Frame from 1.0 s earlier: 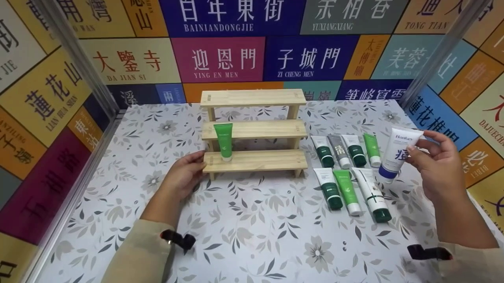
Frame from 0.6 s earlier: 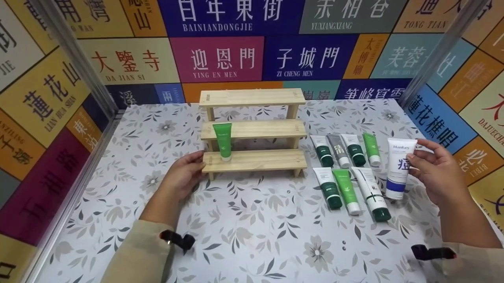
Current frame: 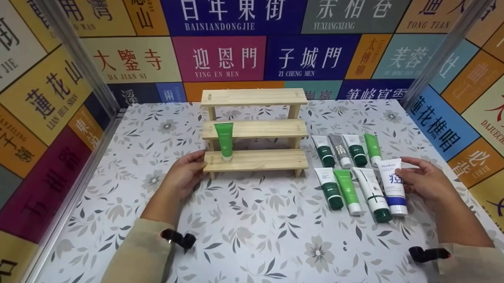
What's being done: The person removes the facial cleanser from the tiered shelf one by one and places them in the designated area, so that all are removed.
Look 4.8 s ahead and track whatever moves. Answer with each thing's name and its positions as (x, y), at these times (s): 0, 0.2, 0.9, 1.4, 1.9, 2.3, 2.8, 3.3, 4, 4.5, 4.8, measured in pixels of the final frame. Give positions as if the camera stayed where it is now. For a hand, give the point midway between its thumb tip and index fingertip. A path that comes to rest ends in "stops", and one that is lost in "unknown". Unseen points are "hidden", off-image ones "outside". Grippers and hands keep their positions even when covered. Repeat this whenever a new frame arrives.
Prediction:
right hand: (400, 160) (400, 162) (401, 168) (400, 160) (364, 148) (336, 146) (308, 144) (283, 138) (253, 128) (240, 124) (236, 125)

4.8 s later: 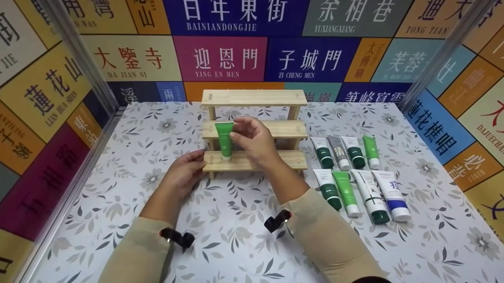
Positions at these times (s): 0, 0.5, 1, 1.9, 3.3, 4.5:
light green cleanser tube: (225, 141) (234, 141) (255, 143) (312, 147) (416, 168) (407, 186)
right hand: (237, 125) (246, 124) (267, 126) (327, 130) (432, 146) (412, 164)

